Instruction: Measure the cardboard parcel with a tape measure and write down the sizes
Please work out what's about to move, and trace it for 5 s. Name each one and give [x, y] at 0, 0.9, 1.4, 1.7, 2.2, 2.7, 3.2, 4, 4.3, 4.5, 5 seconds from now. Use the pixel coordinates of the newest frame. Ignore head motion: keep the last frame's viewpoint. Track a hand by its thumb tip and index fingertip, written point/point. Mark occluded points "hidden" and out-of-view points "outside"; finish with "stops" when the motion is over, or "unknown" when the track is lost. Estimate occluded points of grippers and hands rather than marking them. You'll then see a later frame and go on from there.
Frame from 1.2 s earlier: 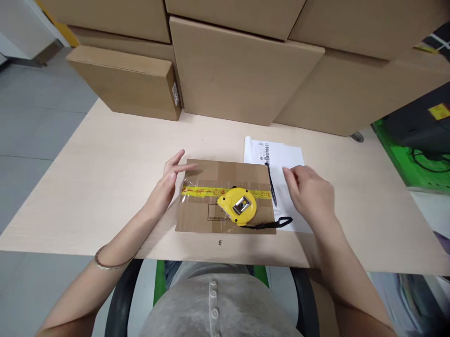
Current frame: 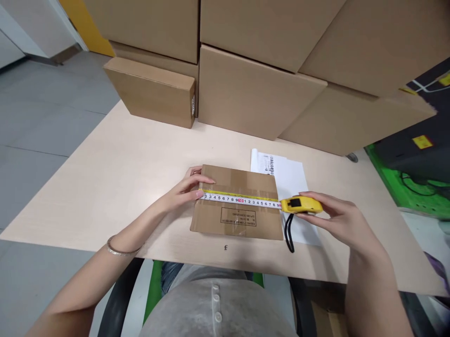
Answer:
SF cardboard parcel with yellow tape: [238, 203] [238, 203] [238, 202] [254, 200] [253, 201] [248, 202] [248, 202] [248, 202] [248, 202] [248, 202] [246, 211]
yellow tape measure: [301, 205] [216, 196] [290, 186] [327, 217] [334, 218] [219, 180] [315, 194] [257, 186] [245, 183] [339, 194] [285, 162]
left hand: [201, 193]/[212, 184] [191, 179]/[208, 178] [192, 170]/[212, 174] [168, 171]/[200, 155] [192, 190]/[206, 174] [191, 176]/[210, 175] [198, 185]/[210, 175] [200, 184]/[210, 174] [187, 179]/[205, 158] [193, 184]/[203, 155] [229, 278]/[246, 216]
right hand: [298, 212]/[296, 194] [216, 209]/[213, 195] [293, 180]/[291, 192] [327, 218]/[318, 218] [313, 225]/[327, 207] [216, 196]/[205, 178] [310, 204]/[308, 187] [252, 203]/[253, 187] [242, 201]/[247, 179] [328, 188]/[322, 191] [290, 152]/[278, 158]

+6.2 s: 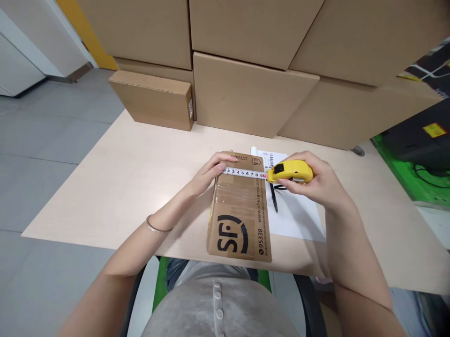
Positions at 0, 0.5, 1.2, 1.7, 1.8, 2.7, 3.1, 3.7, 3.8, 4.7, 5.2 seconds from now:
SF cardboard parcel with yellow tape: [239, 206] [239, 206] [245, 203] [238, 206] [235, 204] [231, 198] stops
yellow tape measure: [291, 172] [290, 169] [272, 154] [288, 188] [282, 192] [246, 212] stops
black pen: [273, 194] [273, 194] [273, 194] [272, 191] [272, 191] [272, 188] [313, 195] [310, 200] stops
left hand: [224, 164]/[235, 162] [224, 165]/[234, 162] [230, 264]/[239, 237] [198, 196]/[199, 173] [202, 193]/[199, 173] [197, 184]/[204, 176] stops
right hand: [275, 179]/[280, 168] [273, 178]/[282, 167] [285, 137]/[268, 146] [284, 180]/[285, 182] [275, 188]/[279, 188] [269, 197]/[282, 209] [276, 195]/[285, 199] [273, 195]/[287, 203] stops

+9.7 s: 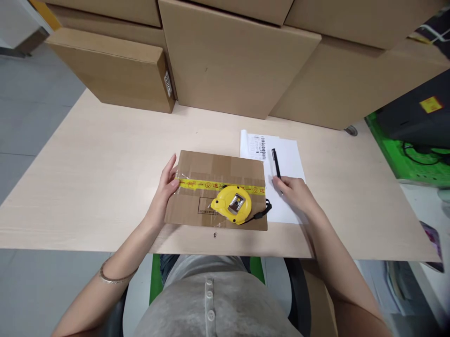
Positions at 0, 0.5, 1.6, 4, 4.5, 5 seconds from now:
SF cardboard parcel with yellow tape: [218, 189] [218, 189] [218, 189] [237, 190] [203, 203] [203, 203]
yellow tape measure: [233, 203] [233, 203] [286, 193] [338, 209] [185, 174] [181, 175]
black pen: [277, 168] [258, 172] stops
left hand: [177, 177]/[176, 157] [169, 172]/[187, 160] [180, 181]/[192, 170] [181, 191]/[192, 157] [164, 191]/[176, 158] [147, 175]/[171, 168]
right hand: [271, 178]/[282, 192] [244, 196]/[250, 176] [279, 202]/[278, 181] [319, 205]/[332, 202] [179, 189]/[163, 163] [175, 188]/[153, 163]

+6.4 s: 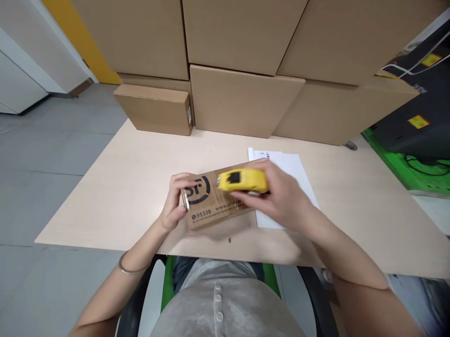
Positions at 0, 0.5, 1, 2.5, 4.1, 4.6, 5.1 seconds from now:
SF cardboard parcel with yellow tape: [224, 198] [242, 213] [241, 213] [241, 213] [235, 197] [230, 200] [232, 201]
yellow tape measure: [243, 181] [266, 157] [232, 173] [258, 162] [248, 196] stops
black pen: hidden [280, 187] [280, 187] [280, 187] [280, 187] [281, 179] [303, 175]
left hand: [178, 210]/[195, 187] [209, 248]/[224, 207] unknown
right hand: [233, 192]/[242, 176] [258, 159]/[264, 152] [226, 180]/[216, 165] [247, 172]/[255, 155] [285, 175]/[288, 187] [278, 186]/[280, 199] [294, 179]/[284, 190]

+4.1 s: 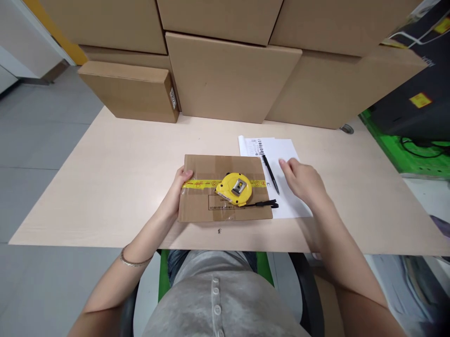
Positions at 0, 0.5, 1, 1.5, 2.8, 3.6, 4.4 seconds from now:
black pen: [270, 173] [272, 167] [294, 162] [300, 177] [302, 177] [298, 177] [297, 177]
right hand: [276, 163]/[279, 175] [269, 175]/[271, 188] [285, 167]/[275, 179] [264, 181]/[275, 184] [267, 179]/[276, 187] stops

